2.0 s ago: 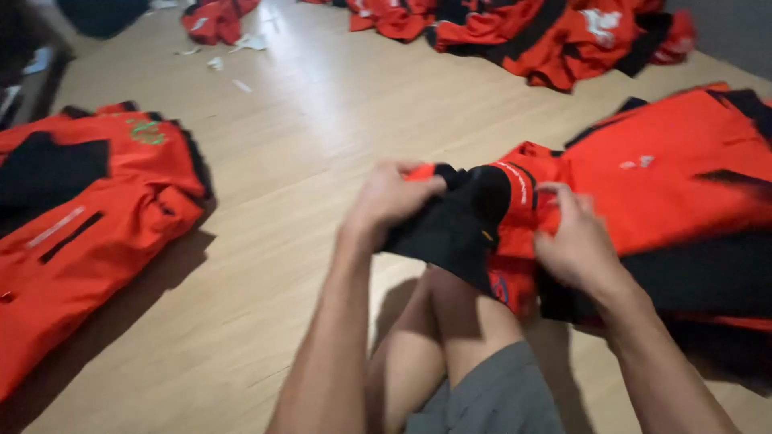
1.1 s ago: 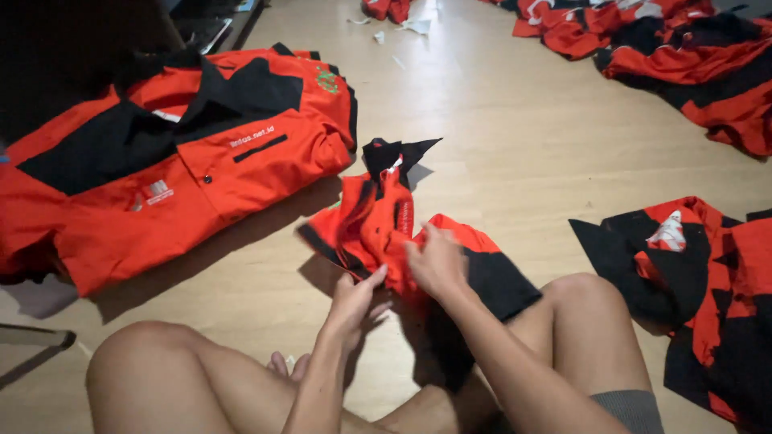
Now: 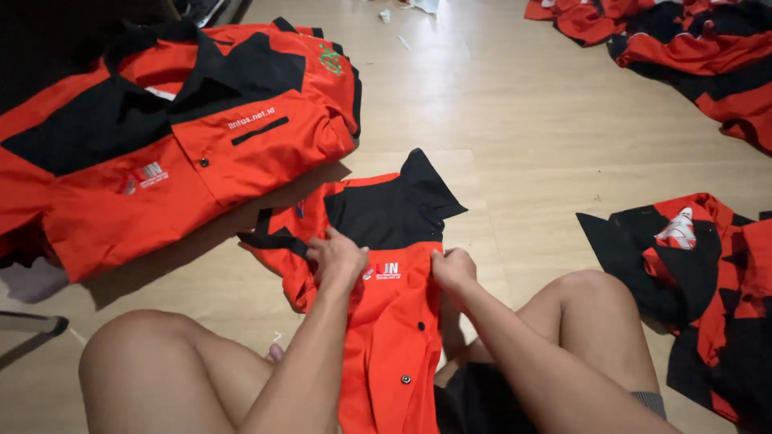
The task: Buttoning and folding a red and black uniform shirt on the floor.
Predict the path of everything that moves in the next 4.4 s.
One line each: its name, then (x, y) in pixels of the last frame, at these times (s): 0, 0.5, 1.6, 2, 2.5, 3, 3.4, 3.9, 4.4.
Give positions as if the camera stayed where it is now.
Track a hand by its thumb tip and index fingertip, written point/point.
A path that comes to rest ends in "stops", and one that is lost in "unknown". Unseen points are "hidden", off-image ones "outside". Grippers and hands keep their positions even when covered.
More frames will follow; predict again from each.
red and black uniform shirt: (388, 313) (384, 321) (419, 245) (420, 260) (414, 255) (419, 253) (409, 255) (413, 265) (411, 264)
left hand: (362, 249)/(332, 234) (359, 243)/(322, 213) (256, 149)/(247, 93) (347, 262)/(342, 270) (399, 284)/(379, 292) (368, 268)/(365, 273) (298, 252)/(249, 251) (361, 270)/(338, 272) (334, 262)/(366, 280)
right hand: (431, 256)/(443, 258) (391, 266)/(414, 257) (498, 184)/(520, 158) (476, 275)/(496, 258) (450, 297)/(448, 293) (450, 284)/(446, 294) (544, 209)/(535, 219) (464, 294)/(497, 252) (454, 303)/(474, 281)

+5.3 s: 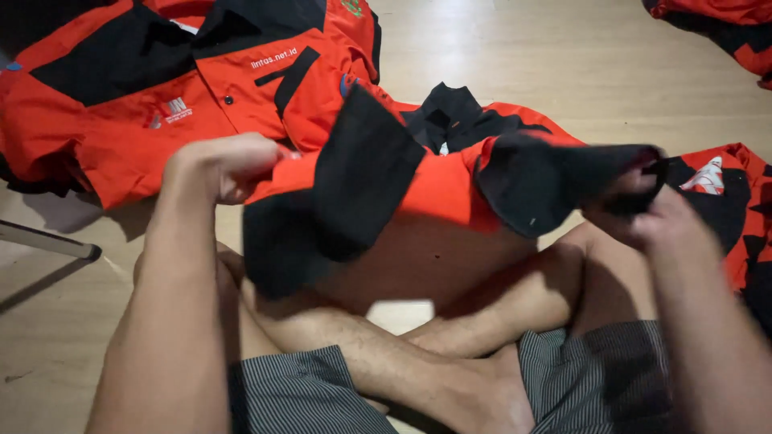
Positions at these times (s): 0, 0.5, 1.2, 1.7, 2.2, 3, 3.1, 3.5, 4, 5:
red and black uniform shirt: (440, 187) (439, 218) (441, 216) (437, 212) (447, 216) (441, 215) (440, 215) (440, 218) (441, 220) (441, 209)
left hand: (285, 161)/(296, 164) (417, 246)/(382, 248) (417, 240)/(408, 224) (401, 228)/(385, 217) (423, 234)/(419, 214) (403, 257)/(400, 258) (412, 270)/(405, 266) (415, 307)/(408, 290) (409, 261)/(405, 270) (424, 258)/(422, 250)
right hand: (577, 222)/(563, 219) (468, 240)/(482, 275) (453, 223)/(454, 239) (443, 256)/(450, 253) (491, 203)/(485, 201) (441, 245)/(448, 239) (441, 251)/(447, 246) (440, 268)/(443, 266) (435, 259)/(440, 256) (432, 255)/(434, 250)

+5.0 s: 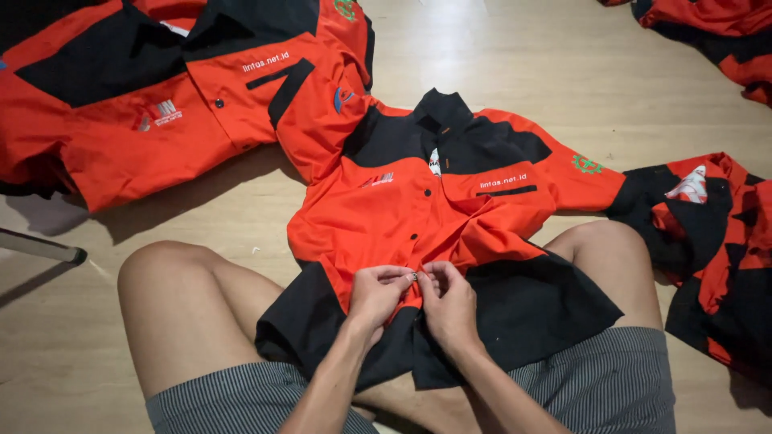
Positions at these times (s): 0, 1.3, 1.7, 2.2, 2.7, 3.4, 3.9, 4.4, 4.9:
left hand: (411, 279)/(410, 272) (412, 274)/(414, 264) (415, 274)/(415, 265) (417, 263)/(414, 268) (408, 273)/(413, 274) (411, 273)/(417, 270) (422, 284)/(414, 299) (411, 284)/(418, 295) (415, 285)/(414, 283)
right hand: (420, 277)/(422, 272) (419, 277)/(422, 268) (420, 279)/(425, 268) (419, 281)/(423, 275) (419, 279)/(414, 283) (425, 279)/(418, 278) (438, 263)/(439, 307) (431, 273)/(435, 274) (425, 267)/(427, 267)

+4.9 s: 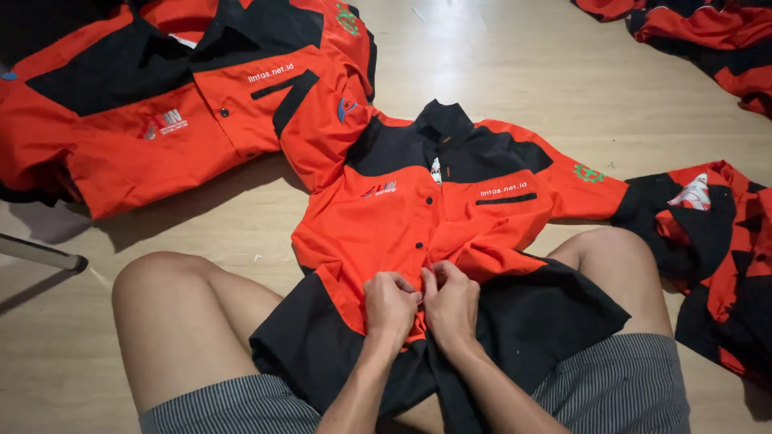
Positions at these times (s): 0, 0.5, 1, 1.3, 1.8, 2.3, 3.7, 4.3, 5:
left hand: (414, 294)/(413, 291) (418, 272)/(415, 266) (422, 271)/(419, 263) (423, 272)/(420, 263) (420, 275)/(420, 266) (419, 272)/(418, 263) (419, 263)/(421, 262) (417, 278)/(420, 266) (427, 296)/(426, 290)
right hand: (424, 275)/(427, 275) (426, 278)/(433, 271) (429, 275)/(435, 271) (429, 276)/(436, 274) (426, 278)/(434, 269) (418, 274)/(420, 265) (426, 272)/(422, 272) (429, 303)/(427, 274) (435, 272)/(451, 263)

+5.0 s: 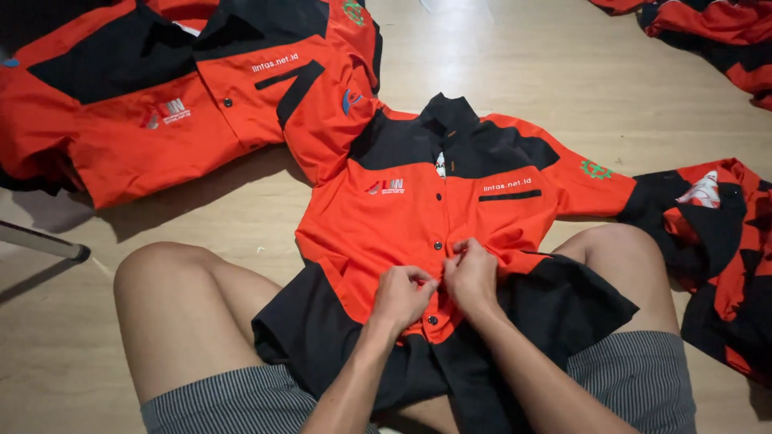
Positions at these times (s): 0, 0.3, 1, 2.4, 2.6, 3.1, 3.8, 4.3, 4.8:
left hand: (432, 289)/(431, 283) (425, 268)/(428, 269) (434, 238)/(438, 248) (432, 244)/(427, 237) (432, 243)/(426, 237) (430, 245)/(425, 238) (429, 247)/(427, 240) (433, 243)/(430, 241) (427, 249)/(426, 246)
right hand: (440, 264)/(457, 255) (476, 245)/(472, 238) (469, 232)/(463, 238) (438, 249)/(444, 242) (438, 249)/(443, 242) (434, 252)/(438, 242) (434, 249)/(441, 242) (430, 254)/(437, 250) (426, 254)/(434, 251)

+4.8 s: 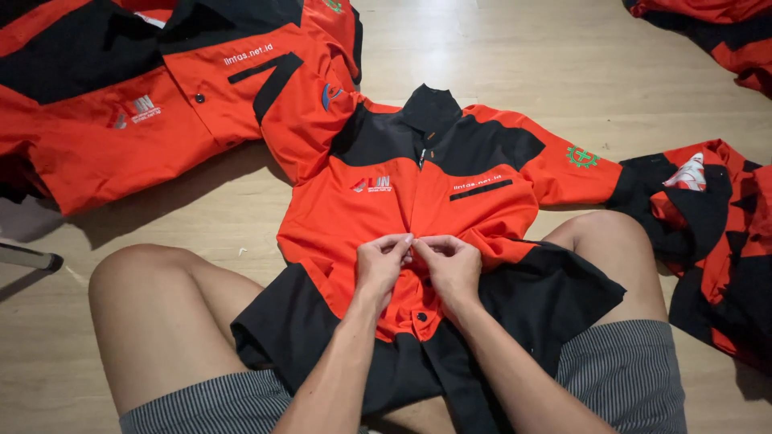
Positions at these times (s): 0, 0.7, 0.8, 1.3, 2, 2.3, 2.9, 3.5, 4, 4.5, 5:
red and black uniform shirt: (414, 237) (415, 237) (415, 238) (414, 240) (413, 239) (411, 239) (410, 251) (417, 254) stops
left hand: (411, 239)/(411, 236) (412, 241)/(412, 234) (413, 244)/(413, 237) (409, 246)/(410, 241) (405, 241)/(409, 238) (405, 241)/(406, 239) (378, 319)/(347, 259) (404, 216)/(408, 213) (412, 209)/(413, 211) (414, 210)/(413, 207) (411, 215)/(406, 209)
right hand: (409, 244)/(418, 241) (416, 246)/(420, 245) (417, 245)/(422, 244) (417, 247)/(422, 247) (419, 244)/(417, 243) (415, 240)/(413, 238) (433, 261)/(440, 266) (431, 218)/(430, 216) (425, 218)/(424, 215) (425, 211)/(427, 209) (417, 217)/(424, 211)

